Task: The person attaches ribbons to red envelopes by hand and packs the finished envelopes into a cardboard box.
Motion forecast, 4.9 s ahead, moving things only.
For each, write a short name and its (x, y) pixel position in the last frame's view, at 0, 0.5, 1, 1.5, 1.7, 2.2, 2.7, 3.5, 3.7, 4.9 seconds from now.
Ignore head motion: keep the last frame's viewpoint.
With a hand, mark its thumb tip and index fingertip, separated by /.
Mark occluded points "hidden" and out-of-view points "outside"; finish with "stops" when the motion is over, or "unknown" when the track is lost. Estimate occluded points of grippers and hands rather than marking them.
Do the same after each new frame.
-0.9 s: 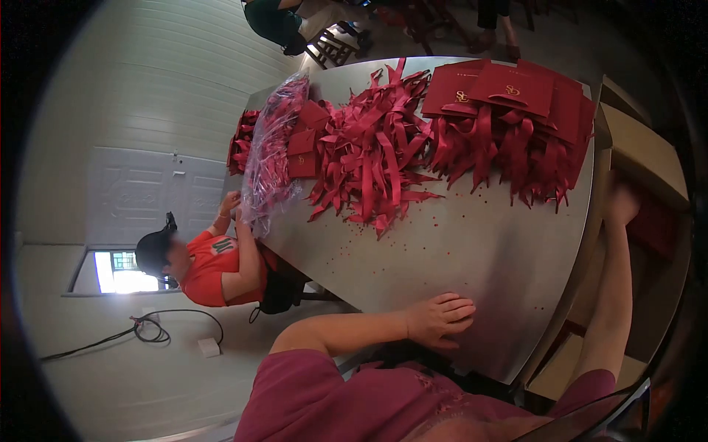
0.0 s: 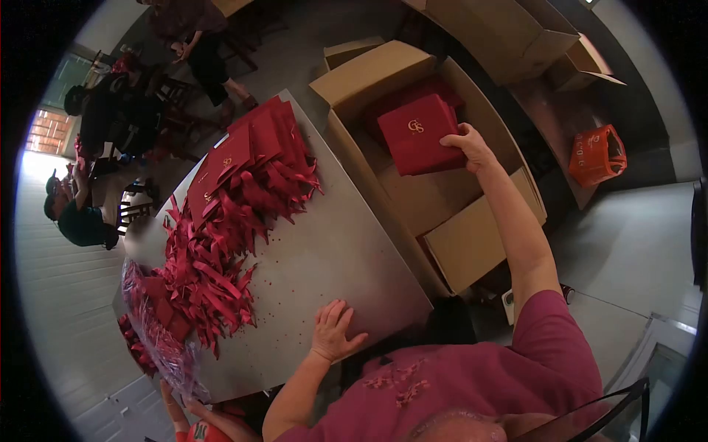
stack of red envelopes with gold logo: (420, 134) (381, 274) (314, 364) (152, 321) (165, 309) (163, 315) (154, 343) stops
left hand: (365, 334)/(351, 312) (344, 311)/(278, 232) (291, 395)/(290, 355) (152, 344)/(152, 331) (163, 326)/(169, 315) (140, 329)/(146, 328) (121, 340)/(114, 321) unknown
right hand: (441, 139)/(447, 127) (420, 278)/(390, 235) (296, 340)/(299, 326) (345, 303)/(343, 304) (375, 325)/(375, 324) (437, 322)/(431, 314) outside unknown

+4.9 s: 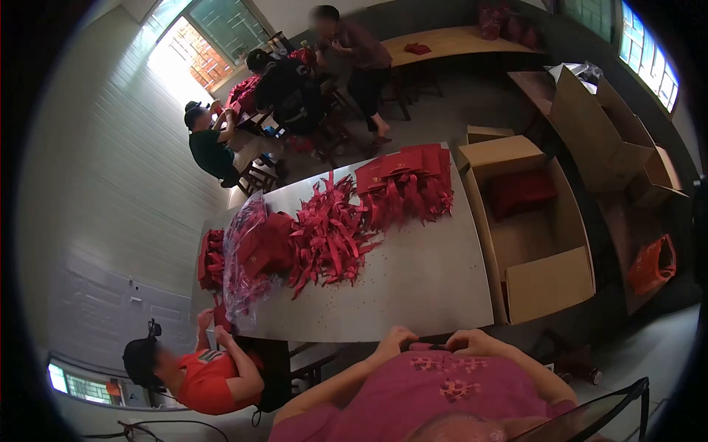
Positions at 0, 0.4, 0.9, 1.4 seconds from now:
left hand: (416, 351)/(417, 345) (404, 369)/(406, 363) (410, 364)/(406, 359) (421, 350)/(420, 347)
right hand: (454, 356)/(446, 350) (439, 356)/(429, 353) (431, 353)/(422, 350) (445, 353)/(447, 345)

